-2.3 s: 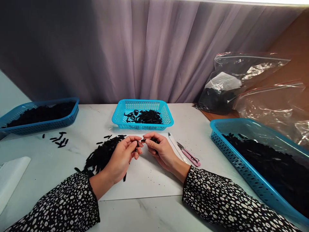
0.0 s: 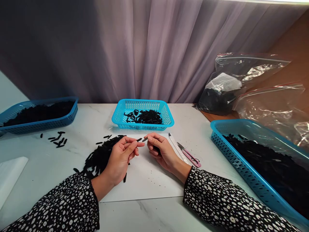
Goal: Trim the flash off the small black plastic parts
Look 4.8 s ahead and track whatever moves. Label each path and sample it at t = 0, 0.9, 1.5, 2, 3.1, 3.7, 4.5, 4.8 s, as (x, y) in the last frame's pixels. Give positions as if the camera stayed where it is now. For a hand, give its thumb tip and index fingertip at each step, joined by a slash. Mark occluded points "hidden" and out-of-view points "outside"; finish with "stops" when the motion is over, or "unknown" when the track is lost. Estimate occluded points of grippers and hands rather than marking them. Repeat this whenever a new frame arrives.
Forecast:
left hand: (139, 140)/(136, 143) (137, 146)/(140, 142) (141, 141)/(136, 141) (142, 145)/(139, 141) (143, 147)/(139, 145) (143, 147)/(140, 144) (142, 145)/(138, 140) (144, 147)/(139, 140)
right hand: (148, 137)/(147, 140) (145, 140)/(145, 143) (146, 140)/(144, 140) (147, 136)/(148, 143) (141, 144)/(145, 149) (144, 141)/(146, 147) (145, 140)/(142, 140) (148, 137)/(148, 143)

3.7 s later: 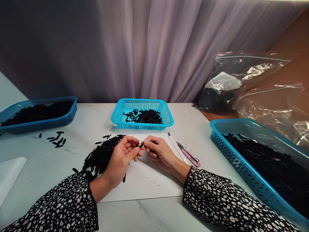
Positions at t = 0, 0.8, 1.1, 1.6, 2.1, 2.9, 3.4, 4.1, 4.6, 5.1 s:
bunch of small black plastic parts: (153, 152) (154, 151) (155, 149) (151, 156) (155, 151) (155, 151) (155, 151) (152, 118) hidden hidden
handful of small black plastic parts: hidden hidden hidden hidden (126, 147) (127, 144) (134, 154) (132, 157) (129, 158) (128, 154)
left hand: (142, 147)/(139, 144) (141, 144)/(138, 140) (143, 147)/(139, 140) (143, 152)/(141, 140) (129, 161)/(129, 154) (132, 141)/(132, 145) (137, 146)/(141, 144) (139, 148)/(138, 148) (139, 147)/(135, 150) (141, 146)/(138, 150)
right hand: (143, 141)/(146, 146) (145, 139)/(141, 139) (147, 137)/(147, 142) (140, 146)/(142, 149) (147, 137)/(141, 140) (146, 138)/(141, 141) (145, 138)/(139, 140) (146, 107)/(148, 116) (145, 129)/(144, 133) (140, 143)/(143, 148)

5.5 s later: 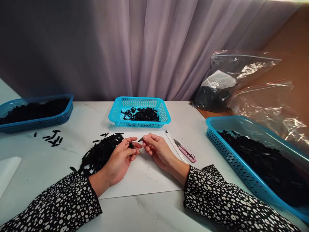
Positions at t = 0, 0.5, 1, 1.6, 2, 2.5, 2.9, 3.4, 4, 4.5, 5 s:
handful of small black plastic parts: (131, 146) (132, 151) (133, 146) (132, 148) (130, 147) (132, 154) (132, 154) (130, 151) (129, 150) (128, 150) (134, 159)
left hand: (139, 147)/(137, 139) (137, 142)/(139, 141) (141, 148)/(140, 139) (138, 148)/(139, 142) (138, 144)/(137, 139) (138, 141)/(138, 148) (141, 144)/(138, 151) (141, 145)/(138, 153) (139, 144)/(137, 150) (139, 146)/(136, 151) (144, 153)/(143, 154)
right hand: (142, 136)/(145, 142) (143, 138)/(142, 141) (143, 139)/(142, 140) (145, 137)/(144, 140) (132, 153)/(138, 152) (141, 142)/(141, 145) (142, 139)/(143, 145) (142, 140)/(143, 145) (140, 144)/(140, 144) (141, 144)/(140, 144) (142, 142)/(142, 143)

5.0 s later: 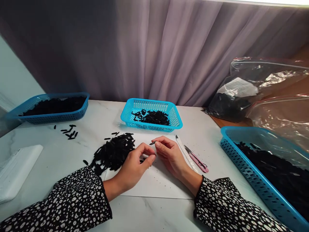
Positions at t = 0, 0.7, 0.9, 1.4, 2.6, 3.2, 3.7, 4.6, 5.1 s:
handful of small black plastic parts: (143, 158) (140, 174) (140, 174) (140, 174) hidden hidden hidden hidden hidden
small black plastic part: (152, 144) (153, 153) (150, 154) (150, 153) (146, 162) (145, 163) stops
left hand: (154, 154)/(153, 155) (145, 156)/(150, 146) (100, 143)/(104, 133) (74, 139)/(72, 138) (148, 160)/(142, 160) (146, 160)/(139, 158) (144, 160)/(137, 159) (141, 156)/(137, 156) (138, 155)/(136, 158)
right hand: (154, 143)/(153, 143) (153, 148)/(154, 151) (150, 150)/(153, 154) (150, 150)/(152, 154) (146, 159)/(145, 161) (147, 161)/(146, 163) (146, 163)/(144, 163) (148, 164)/(149, 165) (148, 167)/(148, 166)

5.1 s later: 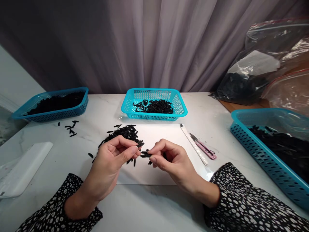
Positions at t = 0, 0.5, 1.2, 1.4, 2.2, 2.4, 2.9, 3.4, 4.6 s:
small black plastic part: (140, 146) (140, 147) (141, 153) (142, 153) (142, 155) (142, 155) (151, 157) (146, 158) hidden
left hand: (139, 145)/(137, 148) (139, 148)/(135, 149) (141, 153)/(134, 151) (142, 153)/(135, 151) (137, 156)/(138, 151) (136, 158)/(140, 152) (139, 157)/(151, 159) (146, 156)/(145, 158) (281, 101)/(284, 104)

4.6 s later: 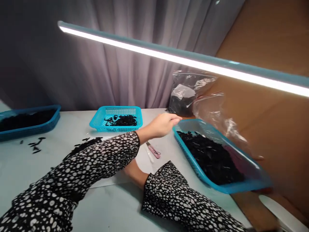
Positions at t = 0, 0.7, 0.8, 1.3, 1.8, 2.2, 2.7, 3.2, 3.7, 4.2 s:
small black plastic part: hidden (109, 163) (108, 163) (110, 161) (115, 155) (115, 155) (118, 153) (120, 151) (123, 149) (125, 150)
small group of black plastic parts: (35, 145) (37, 147) (36, 147) hidden hidden hidden hidden (99, 156) (97, 149) (103, 143)
left hand: (178, 121)/(183, 122) (54, 144)/(41, 142) (53, 142)/(44, 141) (43, 143)/(36, 140) unknown

